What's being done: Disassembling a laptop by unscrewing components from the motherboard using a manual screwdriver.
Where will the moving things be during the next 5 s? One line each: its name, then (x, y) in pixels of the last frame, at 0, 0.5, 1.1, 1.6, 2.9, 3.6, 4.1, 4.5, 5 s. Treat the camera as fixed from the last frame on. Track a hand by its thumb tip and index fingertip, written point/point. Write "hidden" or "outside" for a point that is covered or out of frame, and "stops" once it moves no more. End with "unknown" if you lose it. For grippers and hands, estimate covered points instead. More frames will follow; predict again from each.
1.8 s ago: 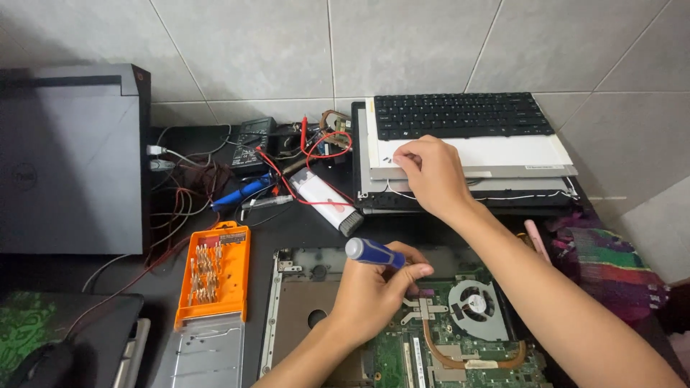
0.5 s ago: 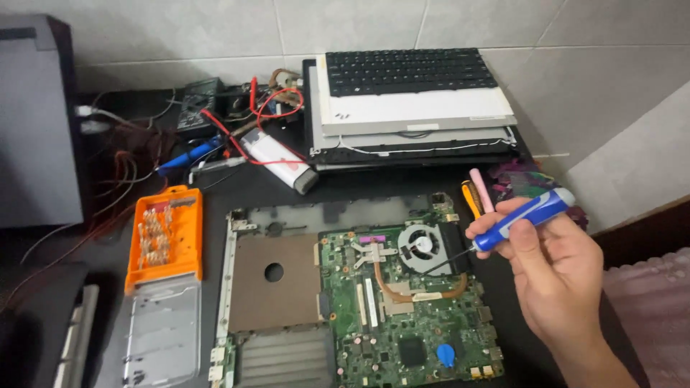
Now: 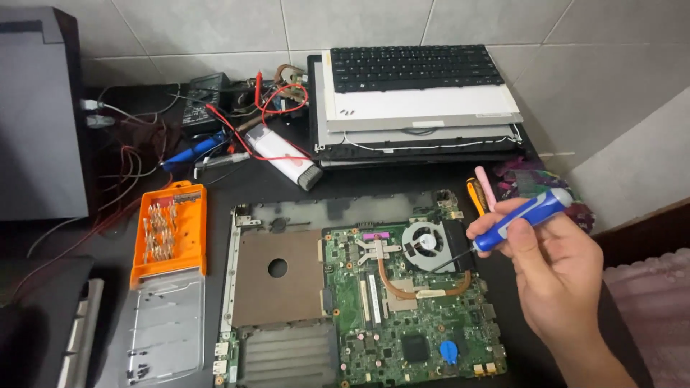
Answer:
blue and grey screwdriver: (509, 226) (517, 228) (460, 221) (439, 219) (436, 239) (433, 245) (436, 244) (434, 239) (429, 237)
right hand: (512, 222)/(496, 212) (518, 221)/(502, 213) (446, 233)/(445, 214) (425, 239)/(429, 215) (449, 230)/(435, 234) (451, 234)/(428, 225) (449, 234)/(435, 222) (452, 232)/(434, 216) (456, 227)/(424, 206)

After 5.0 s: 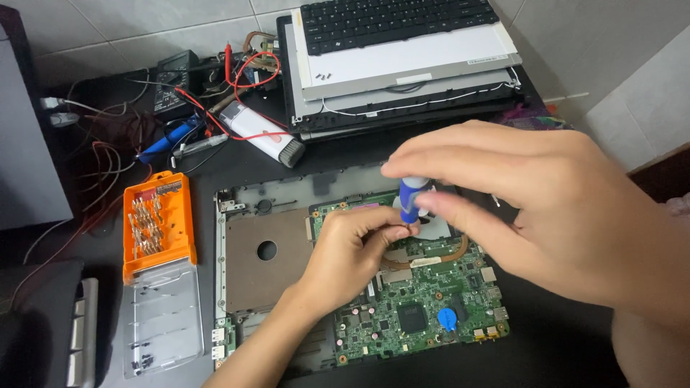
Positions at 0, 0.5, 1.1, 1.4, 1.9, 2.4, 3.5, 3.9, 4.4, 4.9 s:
blue and grey screwdriver: (410, 206) (406, 214) (392, 203) (387, 194) (353, 178) (341, 180) (340, 178) (349, 142) (427, 131) (430, 132)
left hand: (407, 227)/(414, 233) (414, 235)/(413, 229) (413, 233)/(401, 236) (411, 228)/(401, 232) (394, 212)/(386, 216) (382, 204)/(381, 208) (379, 199)/(375, 208) (399, 179)/(396, 180) (432, 167)/(429, 167) (430, 163)/(416, 172)
right hand: (428, 193)/(390, 173) (421, 199)/(394, 197) (440, 193)/(413, 155) (442, 201)/(416, 167) (413, 258)/(434, 237) (391, 224)/(415, 230) (373, 65)/(368, 60) (390, 86)/(377, 61) (428, 106)/(398, 74) (426, 99)/(425, 103)

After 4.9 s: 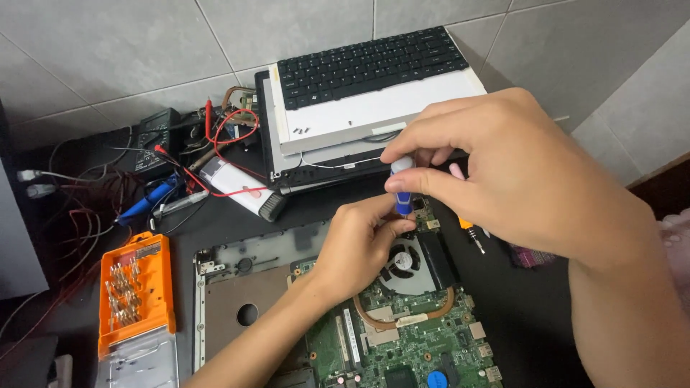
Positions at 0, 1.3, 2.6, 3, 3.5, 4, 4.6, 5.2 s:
blue and grey screwdriver: (403, 197) (417, 191) (395, 181) (350, 162) (331, 162) (295, 153) (307, 158) (314, 160)
left hand: (409, 219)/(395, 230) (425, 226)/(418, 225) (414, 218)/(400, 224) (387, 203)/(379, 206) (372, 199)/(367, 203) (345, 185)/(341, 188) (346, 191)/(342, 195) (347, 195)/(343, 198)
right hand: (391, 178)/(391, 179) (409, 169)/(385, 164) (425, 156)/(400, 135) (403, 224)/(393, 214) (381, 234)/(382, 225) (383, 167)/(377, 174) (362, 119)/(351, 104) (363, 117)/(354, 104)

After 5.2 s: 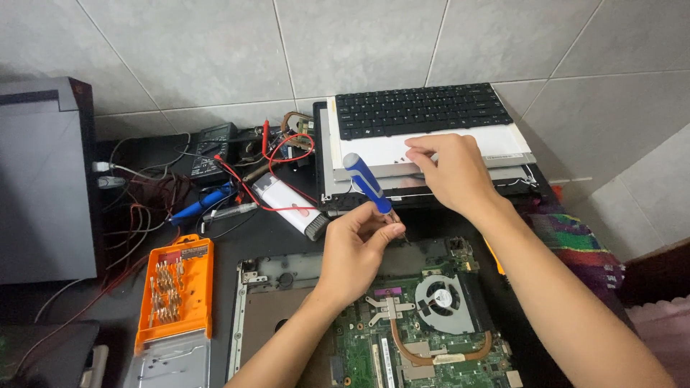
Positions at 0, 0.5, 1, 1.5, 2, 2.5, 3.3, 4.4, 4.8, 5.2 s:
blue and grey screwdriver: (373, 190) (431, 218) (535, 308) (538, 302) (540, 301) (538, 305) (545, 309) (532, 312) (548, 305) (538, 312)
left hand: (401, 226)/(396, 228) (438, 254)/(426, 261) (523, 334)/(505, 338) (522, 330)/(505, 336) (496, 318)/(503, 336) (489, 318)/(522, 324) (530, 333)/(523, 334) (517, 331)/(531, 331) (533, 338)/(529, 338) (539, 344)/(528, 336)
right hand: (418, 156)/(409, 143) (469, 225)/(461, 151) (540, 310)/(543, 288) (533, 316)/(561, 303) (523, 314)/(591, 315) (515, 301)/(616, 318) (568, 297)/(562, 306) (545, 311)/(505, 311) (536, 320)/(526, 280) (556, 308)/(527, 294)

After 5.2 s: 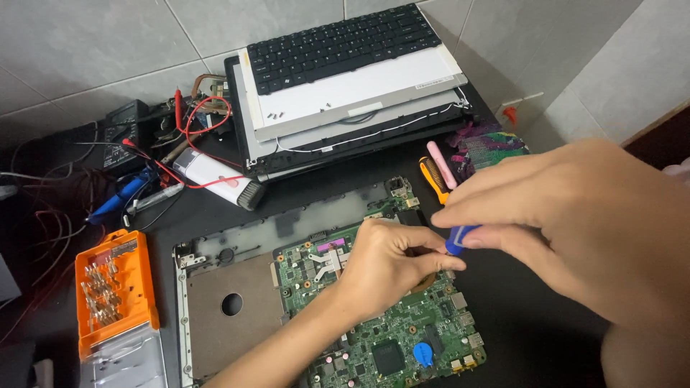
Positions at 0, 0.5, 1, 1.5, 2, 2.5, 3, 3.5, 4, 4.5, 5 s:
blue and grey screwdriver: (458, 238) (457, 255) (474, 237) (468, 239) (467, 232) (463, 236) (460, 231) (452, 232) (428, 216) (428, 218) (401, 203)
left hand: (465, 269)/(457, 263) (446, 260)/(467, 262) (464, 268)/(460, 261) (468, 270)/(459, 265) (462, 264)/(456, 256) (445, 258)/(463, 258) (460, 265)/(457, 249) (462, 271)/(454, 264) (457, 263)/(448, 256) (458, 265)/(447, 259) (445, 253)/(427, 247)
right hand: (468, 231)/(443, 223) (469, 227)/(466, 273) (458, 265)/(446, 210) (485, 231)/(434, 221) (456, 266)/(428, 205) (471, 245)/(418, 211) (468, 218)/(436, 206) (467, 247)/(410, 193) (472, 227)/(426, 152) (471, 228)/(430, 158) (469, 229)/(444, 181)

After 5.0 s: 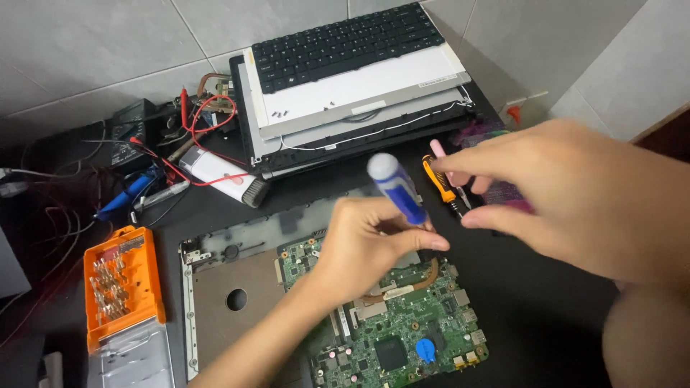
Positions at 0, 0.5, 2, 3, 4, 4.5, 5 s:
blue and grey screwdriver: (403, 198) (285, 181) (226, 242) (235, 211) (244, 207) (250, 208) (253, 207)
left hand: (447, 248)/(429, 241) (367, 209)/(352, 221) (299, 239)/(287, 241) (298, 238)/(286, 243) (298, 242)/(290, 249) (300, 243)/(290, 251) (301, 244)/(294, 254)
right hand: (470, 224)/(446, 177) (388, 258)/(407, 238) (334, 107)/(321, 84) (380, 225)/(359, 187) (392, 279)/(371, 214) (392, 280)/(371, 218) (360, 281)/(359, 277)

